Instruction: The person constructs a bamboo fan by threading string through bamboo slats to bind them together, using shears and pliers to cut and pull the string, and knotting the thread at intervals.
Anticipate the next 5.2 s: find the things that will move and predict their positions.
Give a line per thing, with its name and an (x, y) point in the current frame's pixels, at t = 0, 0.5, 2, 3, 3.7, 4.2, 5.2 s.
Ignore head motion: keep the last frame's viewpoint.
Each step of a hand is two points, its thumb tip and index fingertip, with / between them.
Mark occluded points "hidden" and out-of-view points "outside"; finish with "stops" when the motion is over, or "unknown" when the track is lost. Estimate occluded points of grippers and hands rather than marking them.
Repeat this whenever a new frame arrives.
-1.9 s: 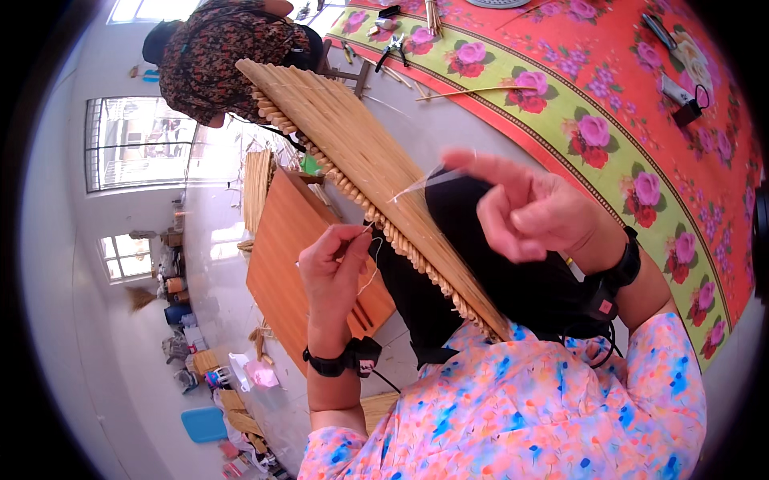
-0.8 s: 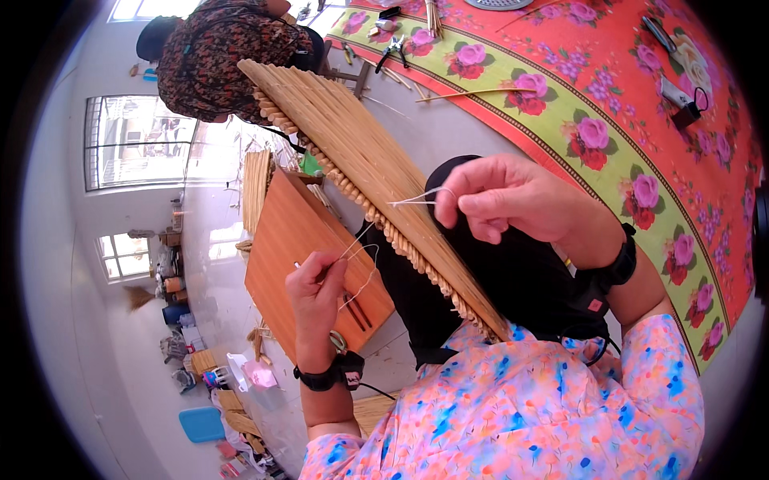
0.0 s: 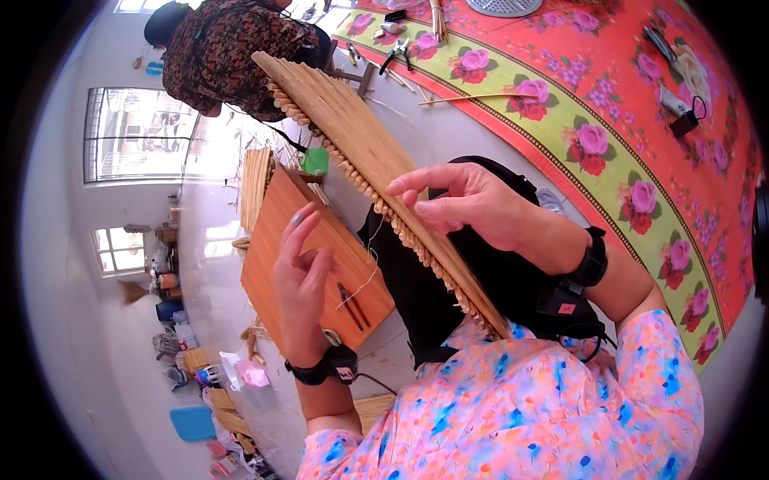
bamboo slat panel: (375, 166) (376, 166) (361, 151) (344, 153) (385, 189) (417, 163) (404, 181)
white string with needle: (373, 250) (379, 265) (363, 244) (366, 242) (383, 225) (416, 233) (365, 256)
left hand: (334, 248)/(324, 216) (376, 223)/(375, 214) (291, 239)/(320, 267) (328, 237)/(353, 261) (349, 242)/(358, 232) (320, 306)/(319, 306) (284, 294)/(285, 292)
right hand: (421, 206)/(391, 187) (420, 202)/(394, 193) (409, 260)/(401, 197) (404, 246)/(400, 195) (453, 216)/(446, 178) (472, 154)/(498, 149) (459, 187)/(472, 175)

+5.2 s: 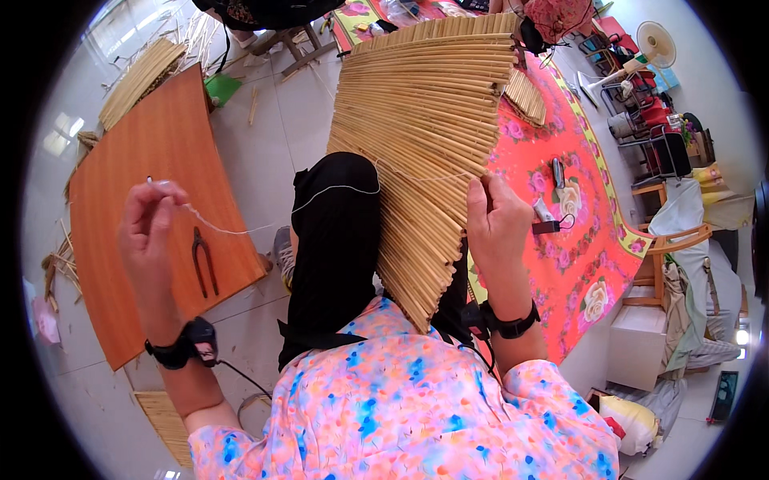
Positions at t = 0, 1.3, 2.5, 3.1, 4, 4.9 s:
bamboo slat panel: (421, 150) (425, 141) (401, 128) (398, 114) (411, 107) (421, 104)
white string with needle: (312, 198) (445, 182) (411, 191) (342, 191) (349, 187) (368, 189)
left hand: (171, 200)/(175, 198) (425, 186)/(427, 177) (395, 195)/(398, 188) (338, 210)/(342, 204) (356, 197)/(368, 188) (374, 189)/(389, 182)
right hand: (474, 181)/(476, 179) (472, 193)/(477, 186) (428, 206)/(444, 178) (397, 225)/(426, 192) (406, 231)/(431, 188) (415, 223)/(437, 185)

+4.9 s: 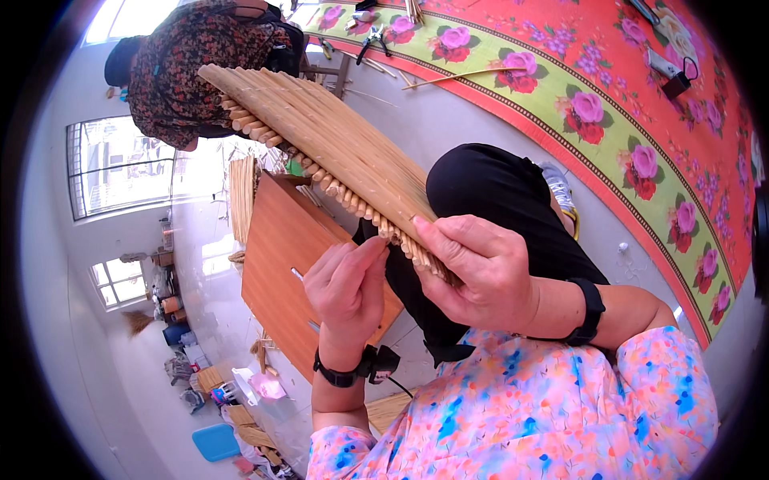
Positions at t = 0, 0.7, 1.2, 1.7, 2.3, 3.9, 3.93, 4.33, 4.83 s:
bamboo slat panel: (342, 156) (333, 159) (338, 151) (385, 161) (410, 141) (446, 106) (450, 107) (446, 130) (439, 145)
white string with needle: (387, 242) (393, 264) (389, 255) (385, 246) (385, 246) (385, 246) (385, 246) hidden hidden
dark metal pliers: (358, 306) (358, 306) (358, 306) (358, 306) (358, 306) (358, 306) (358, 306) (360, 288) (437, 256)
left hand: (380, 250)/(381, 242) (377, 250)/(372, 245) (387, 234)/(363, 221) (308, 167)/(292, 99) (323, 91)/(314, 85) (386, 249)/(357, 229) (363, 251)/(343, 238) (375, 288)/(372, 289) (473, 264)/(462, 271)
right hand: (434, 261)/(421, 219) (424, 260)/(412, 218) (428, 257)/(414, 212) (438, 231)/(428, 190) (443, 122)/(418, 89) (424, 60)/(418, 42) (432, 58)/(426, 41) (439, 98)/(419, 69) (441, 121)/(438, 92)

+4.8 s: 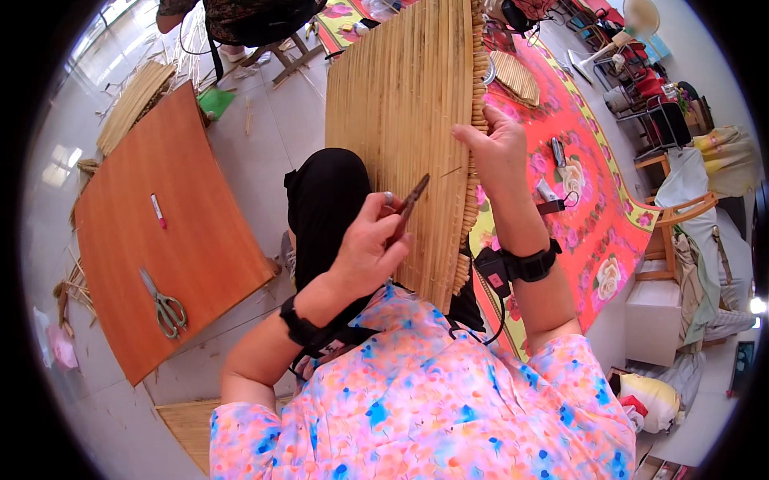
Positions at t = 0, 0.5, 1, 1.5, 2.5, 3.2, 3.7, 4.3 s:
bamboo slat panel: (408, 144) (408, 139) (408, 142) (406, 138) (397, 134) (397, 134) (402, 137) (398, 140)
white string with needle: hidden hidden hidden hidden (396, 159) (445, 188) (431, 188) (380, 199)
dark metal pliers: (407, 206) (432, 195) (432, 200) (439, 198) (352, 202) (238, 257) (209, 273) (209, 273)
left hand: (405, 237)/(391, 241) (426, 222)/(422, 211) (424, 226)/(417, 222) (437, 228)/(430, 220) (367, 241)/(340, 246) (227, 243)/(216, 228) (401, 219)/(399, 215) (337, 159)/(340, 142)
right hand: (457, 125)/(459, 110) (457, 125)/(460, 116) (457, 130)/(458, 117) (456, 131)/(457, 120) (407, 161)/(404, 155) (419, 233)/(414, 230) (468, 203)/(471, 178) (439, 210)/(451, 188)

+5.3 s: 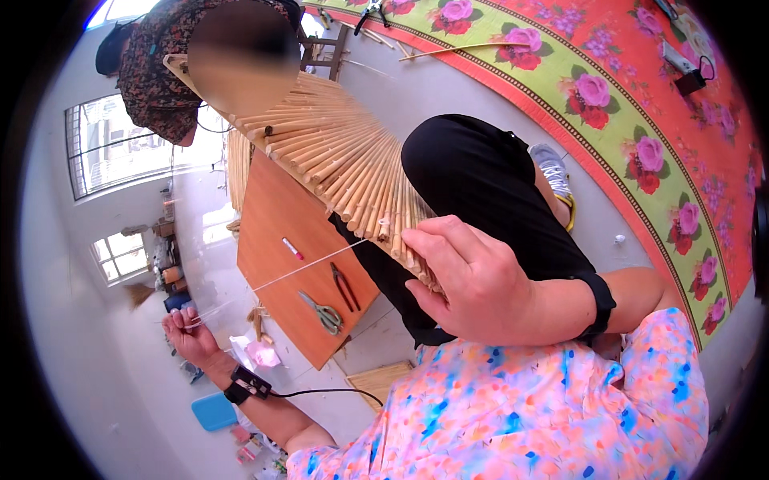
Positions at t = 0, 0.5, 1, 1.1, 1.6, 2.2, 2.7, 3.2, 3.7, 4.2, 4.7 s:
bamboo slat panel: (330, 162) (317, 168) (350, 167) (373, 164) (414, 140) (426, 134) (416, 142) (340, 211) (307, 229) (323, 209) (314, 203)
white string with needle: (288, 274) (257, 297) (338, 240) (352, 228) (324, 222) (323, 224) (322, 224) (345, 260) (344, 266) (343, 272) (356, 278)
left hand: (165, 317)/(173, 326) (169, 299)/(174, 308) (221, 280)/(221, 275) (225, 267)/(228, 265) (394, 242)/(388, 234) (395, 243)/(389, 236) (391, 241)/(385, 234) (358, 286)/(352, 278) (349, 307)/(340, 305) (355, 302)/(350, 296) (356, 305)/(353, 300)
right hand: (422, 278)/(411, 235) (422, 274)/(378, 226) (438, 266)/(394, 216) (448, 260)/(406, 209) (476, 257)/(468, 203) (485, 246)/(490, 196) (475, 253)/(471, 205) (415, 294)/(356, 258) (405, 315)/(349, 280) (420, 301)/(368, 253) (413, 306)/(356, 251)

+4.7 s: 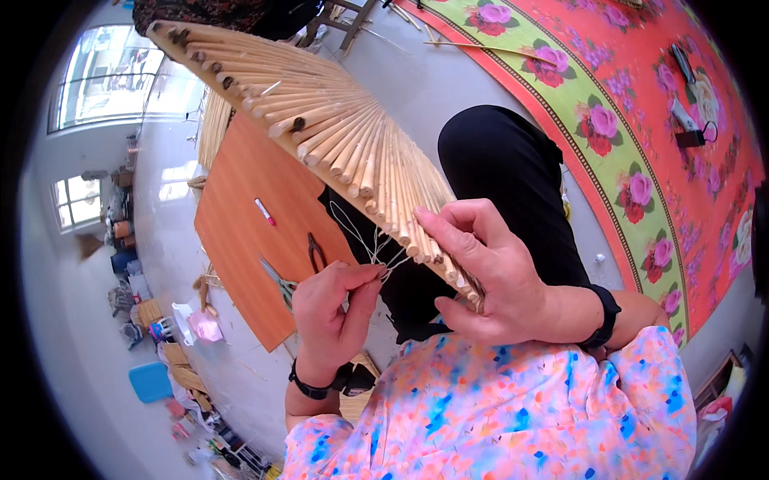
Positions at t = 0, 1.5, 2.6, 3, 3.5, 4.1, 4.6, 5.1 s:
bamboo slat panel: (342, 150) (338, 120) (348, 115) (356, 108) (382, 109) (358, 121) (355, 3) (349, 11)
white string with needle: (373, 250) (358, 224) (410, 253) (422, 258) (347, 251) (347, 251) (380, 80) (371, 78)
left hand: (374, 281)/(374, 274) (380, 257)/(385, 240) (381, 222)/(378, 218) (387, 215)/(378, 211) (283, 155)/(216, 95) (255, 83)/(245, 61) (294, 22)/(260, 25) (347, 62)/(321, 68)
right hand: (455, 288)/(421, 210) (457, 270)/(419, 201) (446, 264)/(422, 181) (440, 262)/(421, 179) (450, 221)/(434, 141) (482, 118)/(445, 51) (416, 62)/(399, 43) (411, 56)/(402, 43)

